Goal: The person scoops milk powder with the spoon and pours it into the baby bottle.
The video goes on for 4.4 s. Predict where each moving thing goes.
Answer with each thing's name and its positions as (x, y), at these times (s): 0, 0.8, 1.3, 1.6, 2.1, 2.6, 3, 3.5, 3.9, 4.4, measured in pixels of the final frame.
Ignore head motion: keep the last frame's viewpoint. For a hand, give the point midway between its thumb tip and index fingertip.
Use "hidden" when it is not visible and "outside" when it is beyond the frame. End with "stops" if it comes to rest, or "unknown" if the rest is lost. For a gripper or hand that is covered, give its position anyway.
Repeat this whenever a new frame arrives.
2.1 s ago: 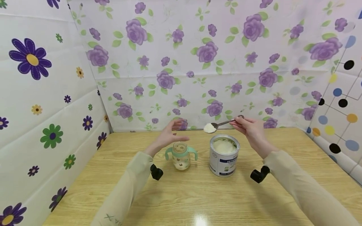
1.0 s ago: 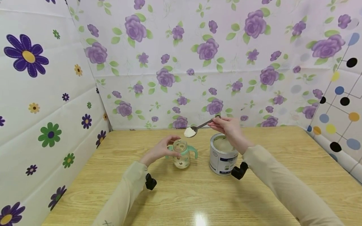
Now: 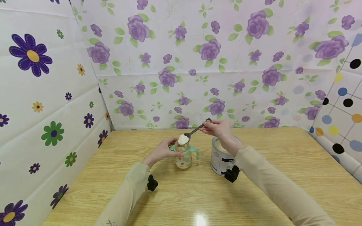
brown measuring spoon: (194, 131) (190, 134) (189, 135) (189, 135) (189, 137) (189, 141) (189, 140) (190, 138) (191, 134) (195, 128)
right hand: (201, 122) (196, 124) (194, 126) (194, 127) (193, 130) (193, 134) (193, 134) (193, 132) (196, 128) (204, 122)

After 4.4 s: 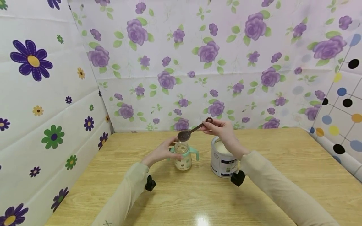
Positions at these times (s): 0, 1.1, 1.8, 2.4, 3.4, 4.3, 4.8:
brown measuring spoon: (194, 129) (228, 119) (236, 132) (235, 136) (228, 140) (227, 143) (227, 143)
left hand: (180, 147) (192, 132) (210, 140) (214, 143) (218, 146) stops
right hand: (203, 123) (236, 113) (242, 125) (239, 130) (231, 135) stops

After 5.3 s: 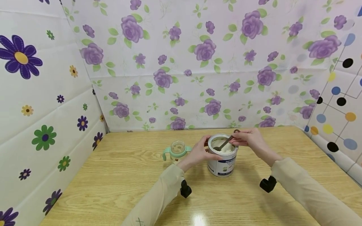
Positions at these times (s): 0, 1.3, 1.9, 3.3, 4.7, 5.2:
brown measuring spoon: (225, 143) (230, 137) (231, 137) (233, 135) (234, 129) (226, 125)
left hand: (215, 145) (215, 145) (215, 145) (215, 145) (199, 133) (181, 126)
right hand: (229, 134) (238, 130) (238, 130) (241, 129) (243, 123) (235, 119)

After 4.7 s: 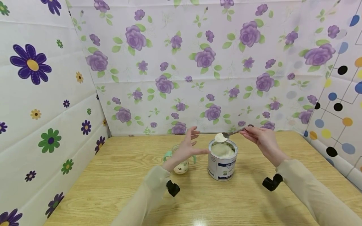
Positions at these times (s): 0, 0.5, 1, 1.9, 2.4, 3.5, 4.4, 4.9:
brown measuring spoon: (233, 133) (225, 129) (215, 128) (199, 131) (194, 134) (190, 136) (186, 140) (186, 142)
left hand: (200, 137) (182, 130) (174, 133) (175, 146) (176, 150) stops
right hand: (242, 127) (234, 123) (224, 122) (207, 124) (202, 126) (196, 128) (190, 132) (190, 134)

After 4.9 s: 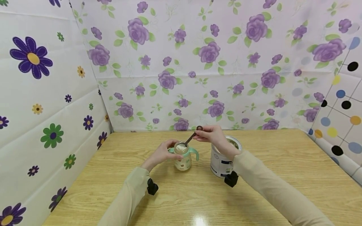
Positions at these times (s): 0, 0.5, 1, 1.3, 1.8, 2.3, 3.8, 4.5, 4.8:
brown measuring spoon: (189, 139) (189, 141) (190, 143) (190, 142) (190, 141) (189, 141) (217, 120) (234, 124) (237, 128)
left hand: (180, 149) (180, 149) (181, 149) (180, 149) (181, 149) (181, 149) (184, 133) (204, 138) (210, 140)
right hand: (193, 131) (193, 134) (194, 136) (194, 136) (193, 135) (194, 134) (225, 115) (241, 118) (242, 121)

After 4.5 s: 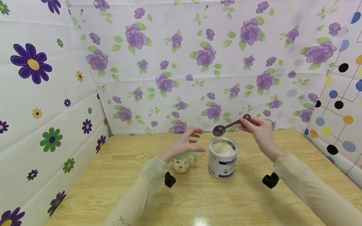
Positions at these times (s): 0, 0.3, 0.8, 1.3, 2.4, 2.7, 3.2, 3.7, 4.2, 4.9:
brown measuring spoon: (230, 125) (233, 129) (234, 134) (234, 138) (232, 144) (231, 145) (232, 145) (231, 143) (231, 138) (230, 137)
left hand: (201, 139) (208, 141) (212, 144) (214, 145) stops
right hand: (237, 119) (238, 122) (239, 127) (238, 129) (232, 135) (232, 136) (233, 136) (235, 135) (236, 131) (237, 129)

